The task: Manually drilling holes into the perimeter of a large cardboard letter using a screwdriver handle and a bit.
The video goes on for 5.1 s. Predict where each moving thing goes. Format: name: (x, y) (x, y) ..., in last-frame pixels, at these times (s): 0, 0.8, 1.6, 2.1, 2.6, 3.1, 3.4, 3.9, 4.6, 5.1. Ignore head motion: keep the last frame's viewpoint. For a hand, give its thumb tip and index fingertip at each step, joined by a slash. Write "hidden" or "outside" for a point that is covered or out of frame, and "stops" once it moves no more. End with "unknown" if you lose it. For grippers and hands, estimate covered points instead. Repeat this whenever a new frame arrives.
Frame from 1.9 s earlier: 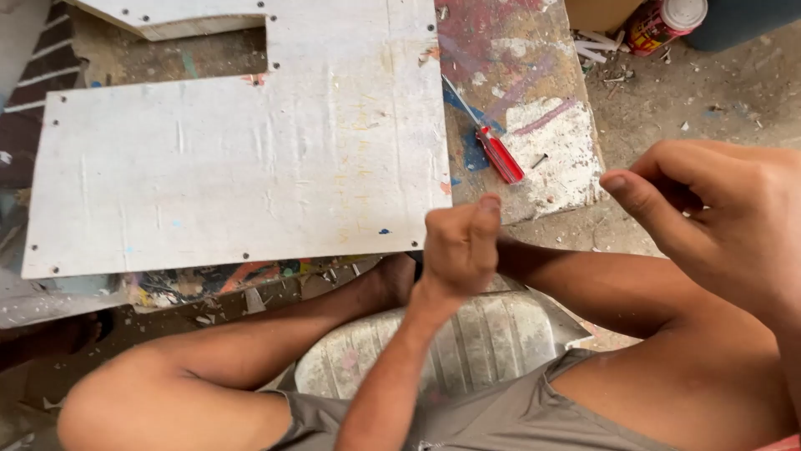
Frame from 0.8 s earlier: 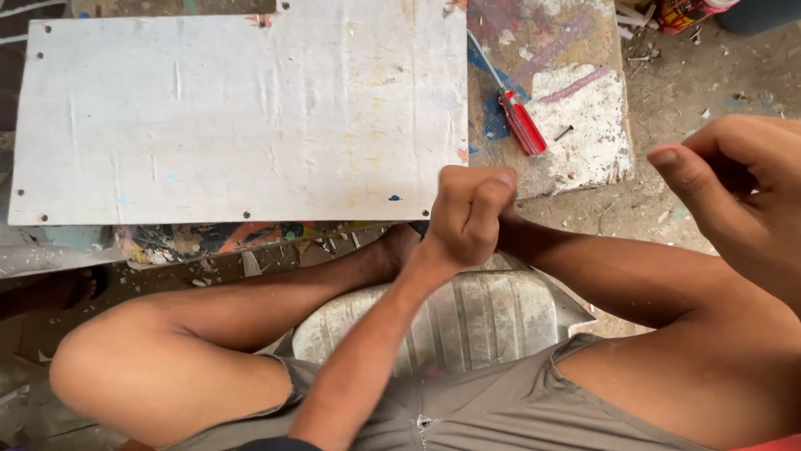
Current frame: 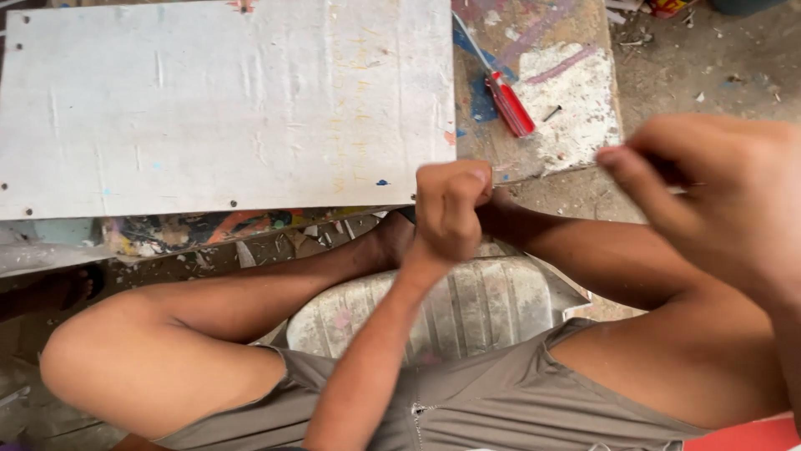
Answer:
large white cardboard letter: (275, 73) (275, 73) (297, 55) (308, 53) (303, 75) (281, 63) (277, 57) stops
black drill bit: hidden hidden hidden hidden hidden hidden (458, 109) (494, 122) (505, 78) (505, 93)
left hand: (473, 176)/(462, 210) (412, 170)/(379, 198) (309, 76)/(303, 79) outside outside outside (443, 31)/(473, 60) (537, 112)/(541, 108) (523, 102)/(528, 82) (486, 132)/(495, 138)
right hand: (607, 147)/(633, 178) (460, 192)/(480, 200) (479, 187)/(496, 188) (513, 193)/(498, 203) (527, 224)/(499, 225) (495, 151)/(500, 156) (488, 154)/(499, 155) (513, 149)/(530, 149) (559, 80)/(519, 68) (501, 116)/(511, 113)

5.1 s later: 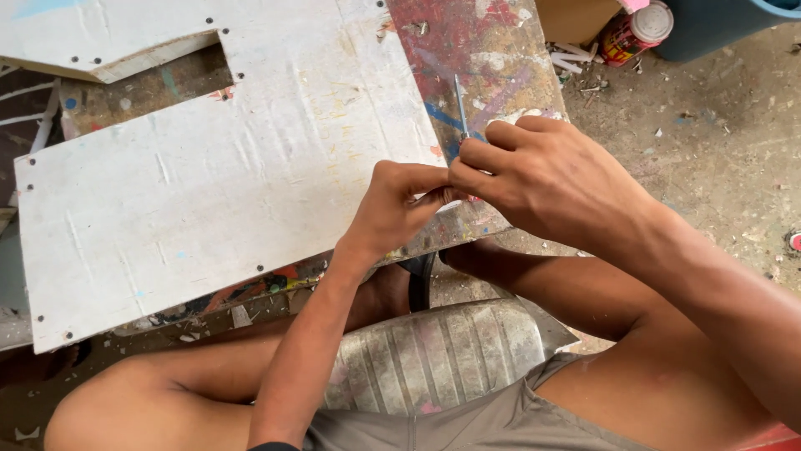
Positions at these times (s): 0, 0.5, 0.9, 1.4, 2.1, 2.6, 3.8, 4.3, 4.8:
black drill bit: (469, 162) (471, 169) hidden hidden (473, 187) (441, 211) (381, 239) (361, 267) (373, 254)
left hand: (457, 192)/(465, 198) (473, 179)/(470, 189) (472, 190)/(468, 180) (452, 191)/(452, 195) (469, 170)/(480, 163) (448, 90)/(444, 111) (454, 92)/(447, 109) (454, 94)/(446, 108) (458, 102)/(446, 111)
right hand: (467, 181)/(475, 179) (475, 160)/(498, 167) (458, 165)/(499, 188) (435, 193)/(448, 181) (531, 175)/(516, 178) (437, 224)/(469, 218) (395, 250)/(425, 252) (382, 277)/(418, 276) (395, 264)/(434, 269)

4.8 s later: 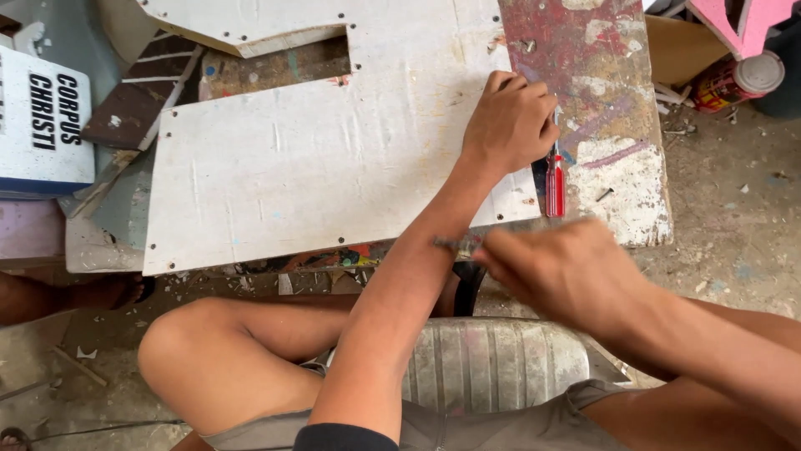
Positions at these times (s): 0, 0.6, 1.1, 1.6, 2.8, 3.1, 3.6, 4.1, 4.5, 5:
black drill bit: (459, 244) (475, 228) (458, 256) (486, 214) (491, 205) (462, 247) (500, 211) (542, 209) (542, 200) (543, 201)
left hand: (551, 119)/(537, 126) (552, 118)/(537, 128) (554, 117)/(538, 128) (552, 119)/(539, 127) (554, 116)/(540, 125) (556, 117)/(539, 126) (556, 116)/(538, 127) (554, 89)/(547, 112) (554, 89)/(543, 115) (560, 108)/(552, 128)
right hand: (480, 257)/(516, 269) (498, 244)/(530, 254) (485, 270)/(519, 277) (502, 225)/(535, 241) (513, 218)/(536, 224) (485, 262)/(508, 265) (518, 225)/(546, 236) (555, 213)/(566, 206) (585, 188)/(580, 203) (564, 195)/(563, 217)

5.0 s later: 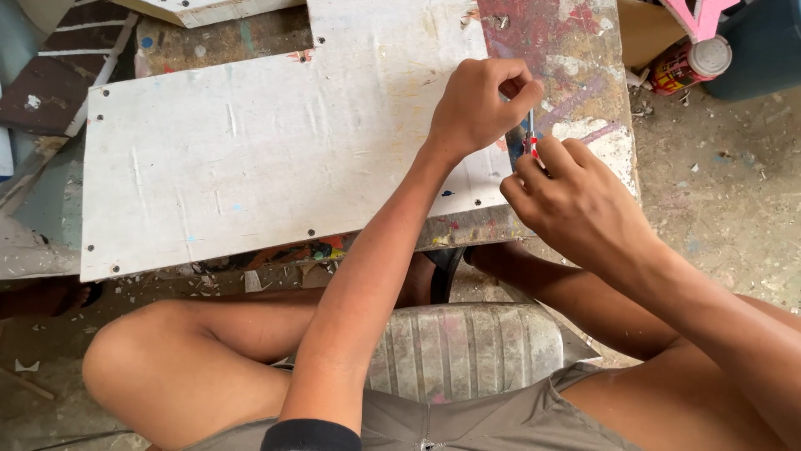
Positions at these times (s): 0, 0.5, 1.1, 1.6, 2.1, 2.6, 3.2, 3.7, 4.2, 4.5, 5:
black drill bit: (519, 184) (519, 185) (517, 185) (516, 184) (512, 182) (505, 185) (534, 193) (559, 199) (538, 197) (531, 194) (532, 177)
left hand: (535, 87)/(527, 108) (537, 84)/(528, 106) (535, 84)/(526, 106) (539, 80)/(526, 104) (537, 86)/(527, 108) (536, 88)/(528, 109) (542, 77)/(521, 105) (532, 119)/(498, 138) (530, 180)/(534, 174) (520, 193)/(527, 189) (511, 194)/(523, 182)
right hand: (540, 178)/(540, 200) (532, 177)/(569, 206) (534, 178)/(541, 208) (519, 179)/(539, 207) (551, 176)/(543, 189) (533, 189)/(533, 213) (522, 182)/(531, 205) (584, 209)/(567, 179) (554, 210)/(531, 195) (548, 203)/(534, 193) (592, 169)/(564, 179)

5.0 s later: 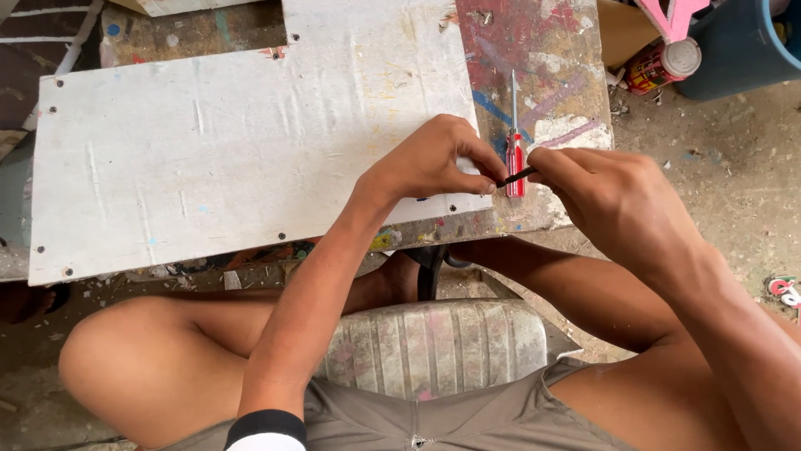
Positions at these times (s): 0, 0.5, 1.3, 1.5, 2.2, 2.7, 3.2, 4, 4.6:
black drill bit: (518, 177) (498, 190) (515, 193) (518, 190) hidden hidden hidden (515, 175) (514, 181)
left hand: (498, 194)/(509, 181) (506, 194)/(494, 197) (510, 198)/(522, 195) (516, 196)/(534, 189) (531, 165)/(543, 187) (534, 179)/(541, 177) (538, 168)/(551, 186) (515, 190)/(512, 175) (502, 184)/(523, 170)
right hand: (576, 169)/(550, 178) (526, 179)/(526, 198) (525, 175)/(564, 220) (524, 174)/(564, 213) (535, 159)/(549, 187) (525, 168)/(577, 197) (548, 170)/(537, 166) (551, 151)/(544, 173) (524, 159)/(563, 201)

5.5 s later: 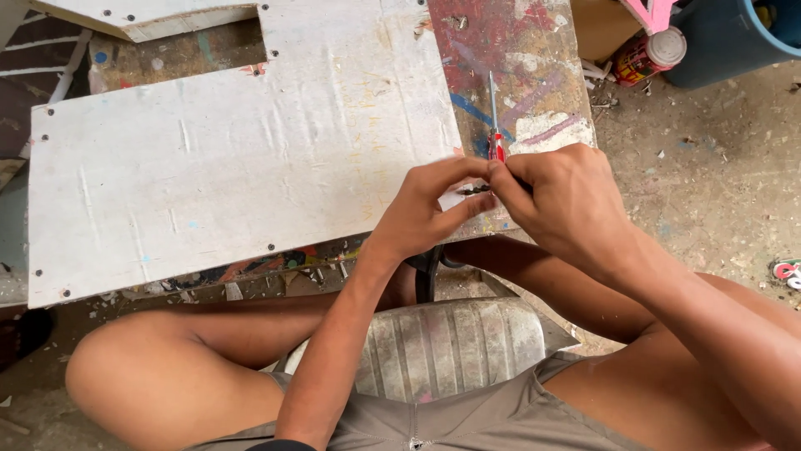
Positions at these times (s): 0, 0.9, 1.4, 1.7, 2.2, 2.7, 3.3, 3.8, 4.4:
black drill bit: (477, 189) (490, 184) (497, 181) (485, 189) hidden hidden hidden hidden hidden
left hand: (496, 199)/(507, 181) (484, 184)/(500, 186) (483, 192)/(494, 186) (474, 197)/(487, 194) (488, 193)/(498, 190) (495, 197)/(500, 199) (499, 187)/(508, 182) (496, 196)/(499, 181) (481, 202)/(494, 184)
right hand: (491, 160)/(539, 204) (484, 173)/(531, 187) (485, 194)/(516, 177) (511, 175)/(524, 196) (492, 173)/(520, 185) (506, 172)/(534, 195) (511, 169)/(521, 167) (478, 249)/(482, 159) (493, 204)/(508, 195)

